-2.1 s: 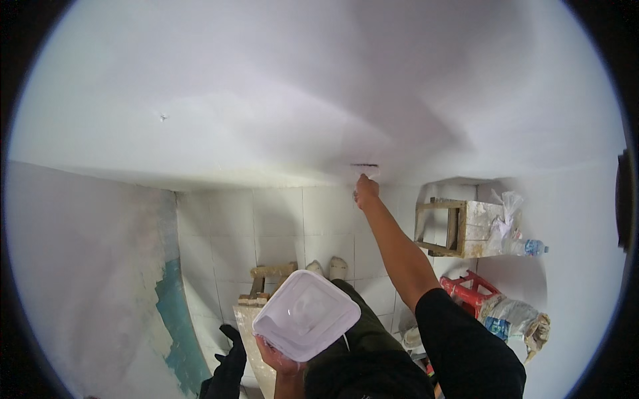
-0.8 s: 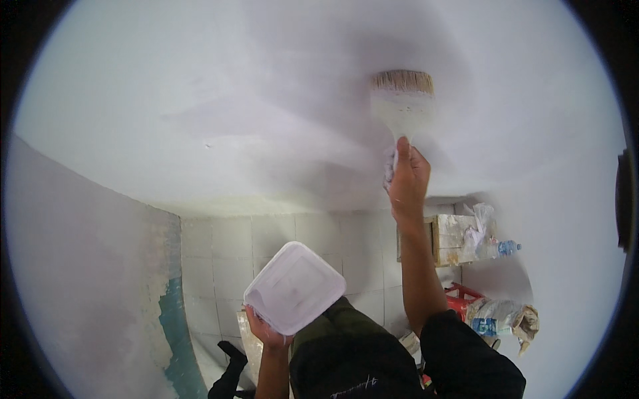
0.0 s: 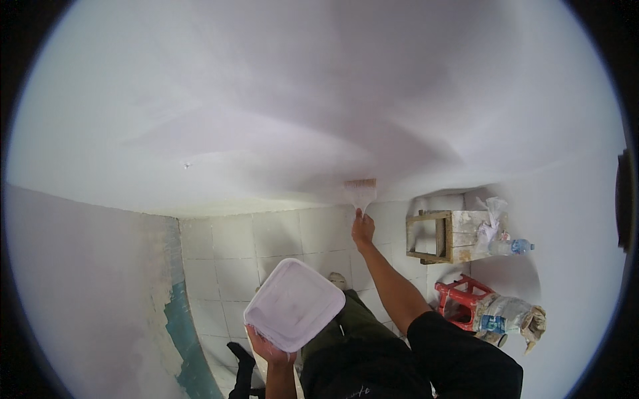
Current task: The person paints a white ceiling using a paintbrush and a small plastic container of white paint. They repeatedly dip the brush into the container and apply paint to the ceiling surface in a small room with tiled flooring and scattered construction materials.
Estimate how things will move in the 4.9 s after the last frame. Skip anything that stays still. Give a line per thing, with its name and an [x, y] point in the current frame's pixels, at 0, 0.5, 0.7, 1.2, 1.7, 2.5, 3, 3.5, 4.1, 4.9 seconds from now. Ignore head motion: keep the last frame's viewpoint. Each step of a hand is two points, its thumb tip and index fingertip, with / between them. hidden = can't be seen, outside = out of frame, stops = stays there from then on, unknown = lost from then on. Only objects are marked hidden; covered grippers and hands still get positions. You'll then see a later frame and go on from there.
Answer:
wide white paintbrush: [361, 195] [354, 203] [355, 201] [357, 186] [387, 143] [352, 182] [354, 169] [416, 172] [382, 173] [436, 169]
white plastic paint container: [294, 305] [296, 309] [298, 307] [300, 294] [300, 282] [307, 284] [296, 285] [275, 296] [274, 273] [297, 242]
left hand: [257, 326]/[259, 302] [251, 329]/[261, 307] [251, 325]/[263, 305] [254, 318]/[264, 292] [249, 302]/[268, 278] [254, 308]/[270, 281] [247, 312]/[260, 285] [233, 331]/[242, 301] [218, 304]/[230, 274] [227, 261]/[251, 229]
right hand: [357, 210]/[356, 218] [353, 211]/[350, 225] [354, 209]/[349, 222] [355, 204]/[352, 216] [384, 177]/[372, 195] [348, 204]/[351, 210] [362, 206]/[368, 217] [409, 195]/[411, 199] [388, 202]/[390, 199] [420, 196]/[419, 199]

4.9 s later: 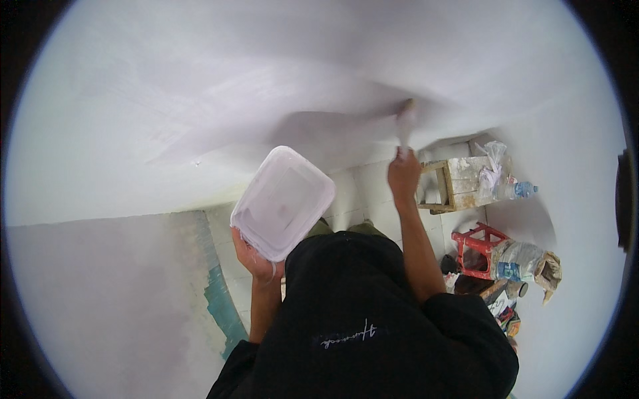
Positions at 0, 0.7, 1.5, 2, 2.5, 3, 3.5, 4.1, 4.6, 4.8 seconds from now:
wide white paintbrush: [405, 124] [338, 122] [299, 144] [306, 140] [315, 132] [340, 126] [405, 117] [436, 108] [385, 120] [400, 118]
white plastic paint container: [283, 203] [273, 212] [259, 219] [256, 216] [259, 214] [261, 216] [254, 218] [253, 218] [252, 218] [257, 216]
left hand: [233, 225]/[248, 200] [231, 246]/[241, 220] [220, 250]/[230, 224] [219, 252]/[226, 226] [220, 251]/[227, 226] [220, 252]/[228, 223] [219, 254]/[226, 226] [218, 254]/[225, 225] [218, 253]/[223, 224] [219, 250]/[227, 220]
right hand: [393, 150]/[395, 153] [337, 158]/[342, 159] [312, 169]/[314, 169] [317, 171]/[321, 169] [321, 171]/[325, 163] [342, 163]/[347, 161] [401, 150]/[405, 149] [428, 141]/[429, 142] [389, 158]/[388, 152] [394, 157]/[399, 151]

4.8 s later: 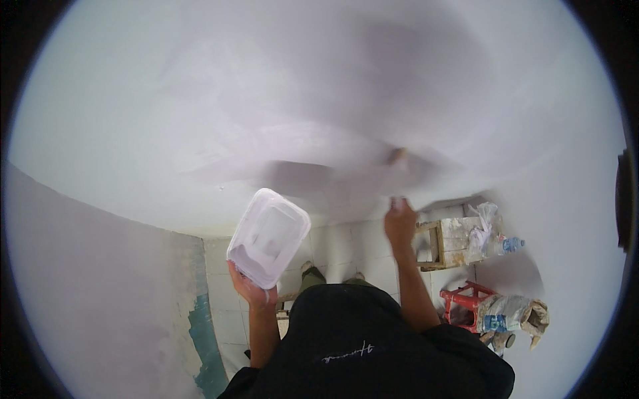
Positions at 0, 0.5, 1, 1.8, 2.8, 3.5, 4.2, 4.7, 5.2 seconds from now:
wide white paintbrush: [398, 174] [424, 168] [377, 172] [403, 165] [372, 159] [369, 132] [366, 143] [363, 132] [373, 151]
right hand: [390, 206]/[395, 202] [410, 201]/[412, 195] [382, 202]/[384, 198] [400, 197]/[401, 193] [375, 186]/[367, 195] [374, 166]/[365, 177] [365, 170]/[354, 177] [367, 162]/[354, 171] [372, 176]/[360, 184]

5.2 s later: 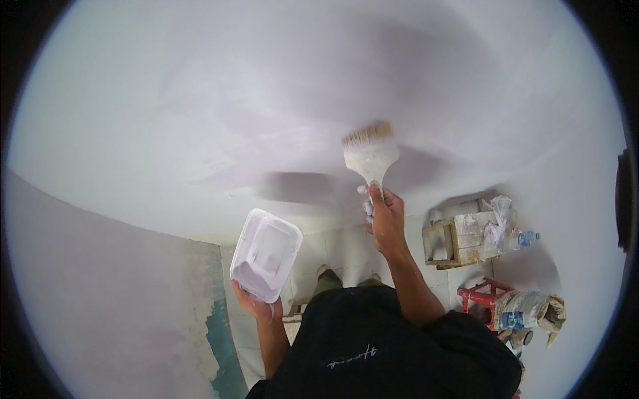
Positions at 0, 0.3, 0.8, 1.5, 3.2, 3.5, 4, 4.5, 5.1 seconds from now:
wide white paintbrush: [371, 157] [370, 166] [360, 148] [332, 152] [394, 189] [342, 186] [319, 192] [377, 189] [354, 194]
white plastic paint container: [266, 255] [268, 253] [267, 253] [266, 254] [261, 262] [257, 254] [253, 263] [260, 266] [260, 266]
right hand: [372, 184]/[360, 193] [365, 191]/[359, 198] [361, 180]/[351, 193] [338, 184]/[335, 192] [382, 213]/[385, 213] [352, 206]/[356, 205] [335, 217]/[341, 215] [370, 210]/[375, 212] [347, 218]/[354, 216]

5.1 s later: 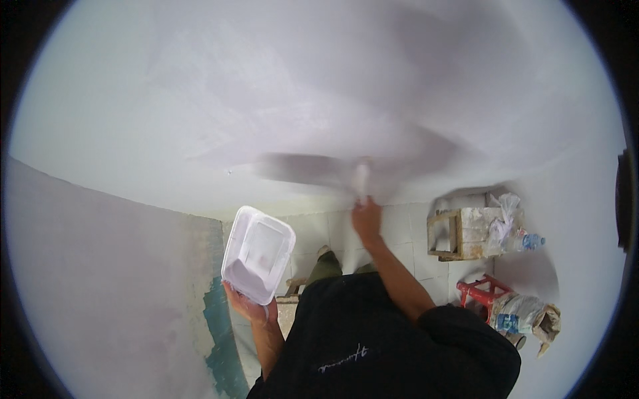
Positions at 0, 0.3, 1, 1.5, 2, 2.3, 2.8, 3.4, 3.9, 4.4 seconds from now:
wide white paintbrush: [362, 178] [351, 176] [391, 184] [350, 185] [319, 196] [397, 194] [371, 193] [376, 198] [351, 201] [337, 213]
white plastic paint container: [258, 255] [255, 254] [255, 254] [258, 251] [253, 260] [250, 271] [249, 275] [260, 277] [267, 284] [281, 287]
left hand: [224, 282]/[233, 259] [221, 279]/[230, 256] [220, 279]/[230, 257] [222, 276]/[232, 254] [221, 286]/[230, 264] [219, 298]/[226, 277] [216, 300]/[224, 280] [221, 296]/[233, 275] [226, 303]/[238, 281] [236, 299]/[247, 280]
right hand: [354, 203]/[361, 201] [360, 198]/[363, 194] [391, 205]/[396, 203] [357, 203]/[362, 198] [331, 217]/[335, 214] [389, 209]/[393, 212] [369, 212]/[372, 213] [373, 214]/[376, 214] [356, 216]/[361, 213] [347, 231]/[351, 226]

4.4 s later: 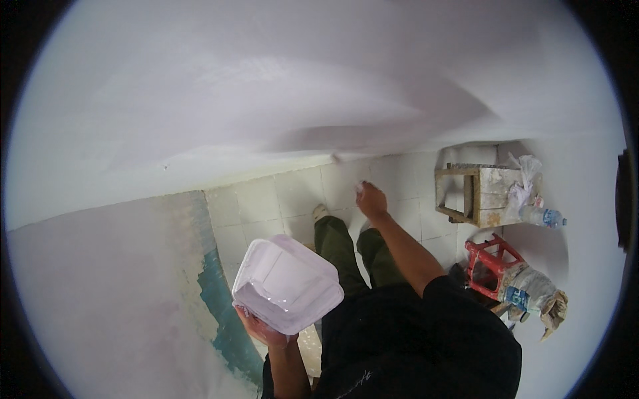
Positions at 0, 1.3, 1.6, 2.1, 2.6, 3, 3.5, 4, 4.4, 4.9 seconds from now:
wide white paintbrush: [345, 171] [352, 157] [366, 156] [412, 164] [467, 217] [447, 250] [432, 255] [396, 267] [398, 272] [394, 279]
white plastic paint container: [287, 284] [283, 277] [288, 285] [321, 256] [357, 235] [379, 236] [401, 246] [401, 246] [404, 243] [414, 253]
left hand: [235, 306]/[246, 279] [225, 295]/[240, 272] [230, 305]/[243, 281] [263, 288]/[274, 255] [285, 248]/[315, 215] [304, 242]/[339, 214] [320, 244]/[358, 216] [315, 239]/[351, 210] [319, 240]/[360, 212] [334, 243]/[377, 214]
right hand: [357, 192]/[362, 185] [354, 176]/[362, 174] [361, 181]/[368, 178] [424, 195]/[428, 188] [527, 244]/[539, 211] [534, 273]/[527, 261] [508, 261]/[498, 256] [482, 268]/[472, 265] [497, 278]/[490, 277] [475, 293]/[473, 289]

